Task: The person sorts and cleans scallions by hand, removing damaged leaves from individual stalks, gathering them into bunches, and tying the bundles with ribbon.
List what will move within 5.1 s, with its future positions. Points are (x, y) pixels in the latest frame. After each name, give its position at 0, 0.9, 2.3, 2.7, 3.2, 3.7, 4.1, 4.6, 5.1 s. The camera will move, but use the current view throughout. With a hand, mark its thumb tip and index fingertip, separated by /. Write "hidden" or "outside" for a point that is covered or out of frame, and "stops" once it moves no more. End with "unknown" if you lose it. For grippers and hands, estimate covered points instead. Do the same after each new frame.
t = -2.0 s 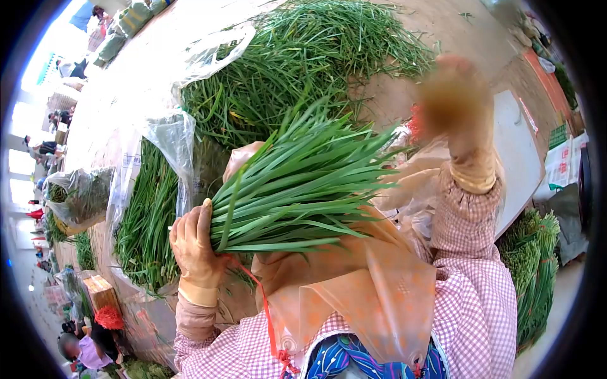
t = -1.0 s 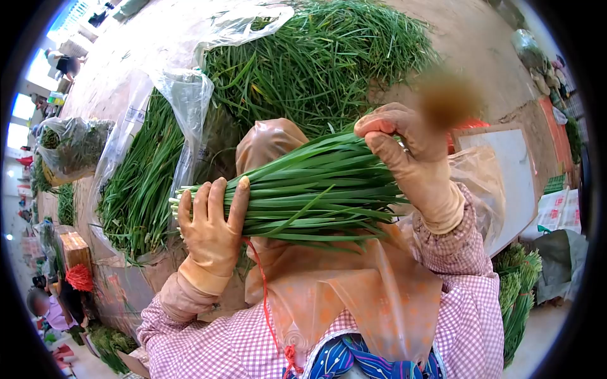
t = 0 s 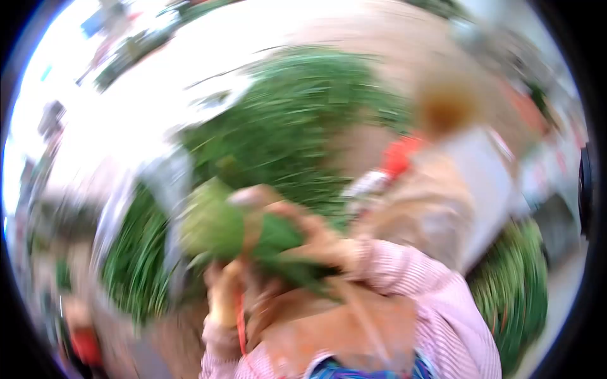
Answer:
scallion bundle tied with red ribbon: (249, 232) (536, 283) (530, 261) (527, 242) hidden hidden hidden hidden hidden
left hand: (230, 259)/(232, 241) (501, 275)/(517, 188) (356, 206)/(352, 186) (367, 217)/(368, 195) (291, 242)/(296, 239) (212, 241)/(224, 237) (192, 269)/(195, 257) (134, 301)/(126, 295) (140, 344)/(134, 341)
right hand: (278, 260)/(268, 211) (466, 270)/(506, 216) (538, 268)/(545, 251) (445, 207)/(443, 188) (345, 183)/(333, 181) (290, 218)/(280, 216) (218, 209)/(220, 211) (127, 256)/(116, 251) (196, 208)/(193, 205)

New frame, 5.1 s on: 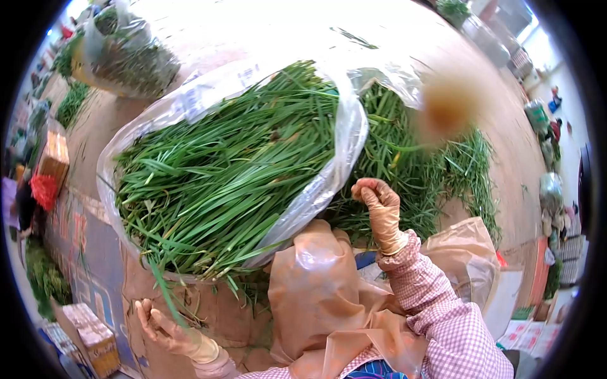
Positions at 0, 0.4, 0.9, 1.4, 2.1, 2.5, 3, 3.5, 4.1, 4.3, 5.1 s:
large clear plastic bag of scallions: (237, 171) (237, 171) (237, 171) (237, 171) (237, 171) (243, 122) (261, 123) (255, 153) (234, 165) (234, 165) (233, 175)
clump of discarded scallion leaves: hidden (385, 225) (393, 220) (392, 216) (409, 170) (397, 168) (419, 138) hidden hidden hidden hidden
left hand: (155, 319)/(142, 305) (286, 252)/(278, 232) (378, 215)/(378, 216) (374, 210)/(369, 209) (408, 204)/(406, 195) (433, 113)/(435, 104) (453, 119)/(449, 116) (423, 179)/(426, 171) (392, 230)/(387, 196) (309, 282)/(306, 268) (295, 294)/(257, 290)
right hand: (360, 190)/(356, 184) (348, 256)/(345, 253) (399, 233)/(390, 244) (425, 206)/(429, 205) (422, 179)/(413, 178) (416, 174)/(409, 172) (423, 107)/(415, 101) (391, 105)/(393, 103) (413, 214)/(406, 206) (398, 211)/(390, 207) (288, 179)/(289, 188)

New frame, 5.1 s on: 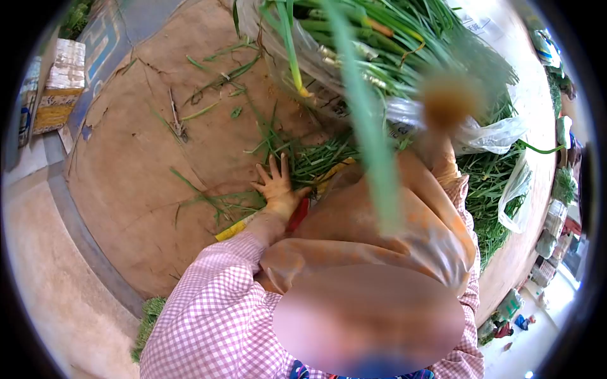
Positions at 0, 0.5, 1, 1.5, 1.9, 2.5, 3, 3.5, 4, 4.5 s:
red ribbon strip: hidden hidden hidden hidden hidden hidden (426, 324) (426, 356) (397, 363) hidden
large clear plastic bag of scallions: (398, 52) (402, 53) (386, 32) (399, 47) stops
small handful of leaf scraps: (313, 159) (325, 136) (294, 161) (387, 180) hidden hidden hidden hidden hidden hidden
left hand: (303, 191)/(279, 154) (352, 166)/(355, 150) (271, 184)/(272, 173) (374, 203)/(388, 168) (468, 240)/(470, 216) (467, 346)/(478, 337) (452, 306)/(462, 304) (446, 306)/(455, 302) (443, 315)/(458, 306) (488, 152)/(508, 112)
right hand: (432, 110)/(416, 115) (438, 109)/(421, 114) (435, 119)/(416, 123) (466, 198)/(455, 196) (490, 237)/(486, 234) (440, 340)/(438, 338) (421, 329)/(422, 327) (436, 341)/(435, 339) (425, 346)/(428, 345) (510, 257)/(520, 239)

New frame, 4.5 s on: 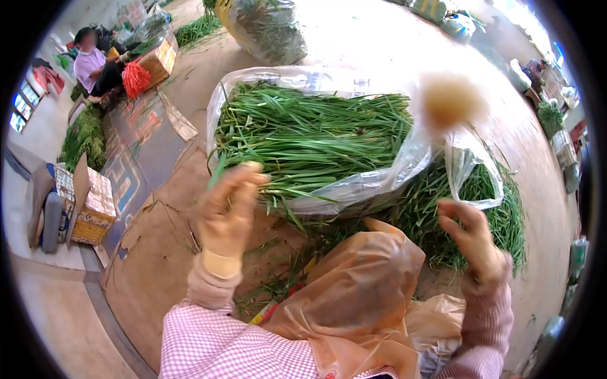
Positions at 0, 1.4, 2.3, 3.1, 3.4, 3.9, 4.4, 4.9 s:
loose bunch of scallions: hidden (275, 105) (310, 76) (308, 89) (305, 83) (357, 89) (376, 200) (423, 309)
left hand: (254, 188)/(255, 172) (218, 159)/(216, 160) (250, 126)/(244, 110) (311, 105)/(309, 90) (310, 104)/(315, 87) (353, 96)/(351, 62) (491, 202)/(490, 138) (467, 285)/(442, 281)
right hand: (444, 223)/(444, 204) (281, 122)/(282, 93) (324, 92)/(326, 84) (329, 124)/(334, 92) (304, 93)/(305, 57) (338, 86)/(346, 73) (504, 173)/(488, 148) (487, 294)/(484, 279)

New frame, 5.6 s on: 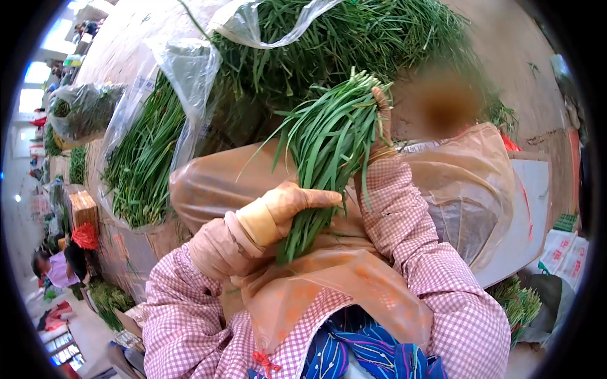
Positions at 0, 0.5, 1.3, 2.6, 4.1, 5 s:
loose bunch of scallions: (327, 152) (342, 63) (365, 21) (270, 201) (261, 213) (265, 196)
left hand: (335, 197)/(339, 197) (329, 70)/(328, 78) (355, 40)/(357, 26) (225, 256)/(217, 211) (241, 254)/(227, 214) (244, 252)/(242, 230)
right hand: (375, 88)/(359, 83) (319, 149)/(312, 152) (377, 106)/(306, 91) (285, 122)/(281, 104) (240, 208)/(234, 195) (313, 133)/(311, 126)

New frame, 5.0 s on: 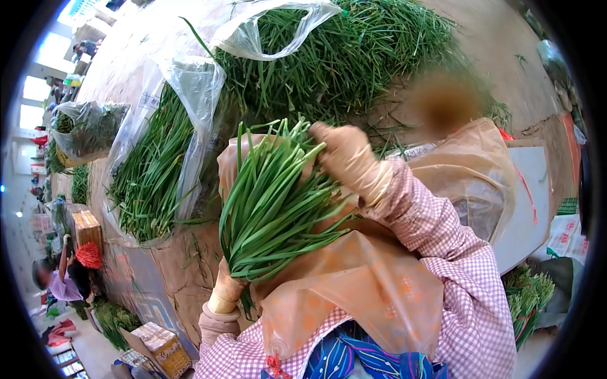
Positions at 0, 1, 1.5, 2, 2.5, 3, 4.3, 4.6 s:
loose bunch of scallions: (273, 204) (276, 201) (284, 202) (268, 187) (223, 23) (296, 187) (331, 194) (329, 196)
left hand: (255, 260)/(252, 238) (259, 261)/(250, 234) (269, 168)/(250, 143) (278, 153)/(257, 129) (285, 153)/(263, 124) (261, 243)/(241, 207) (334, 219)/(335, 191) (333, 224)/(332, 190)
right hand: (317, 137)/(315, 131) (307, 144)/(313, 144) (300, 129)/(295, 137) (306, 130)/(299, 135) (340, 133)/(323, 153) (353, 117)/(305, 119) (386, 120)/(384, 117) (356, 149)/(358, 141)

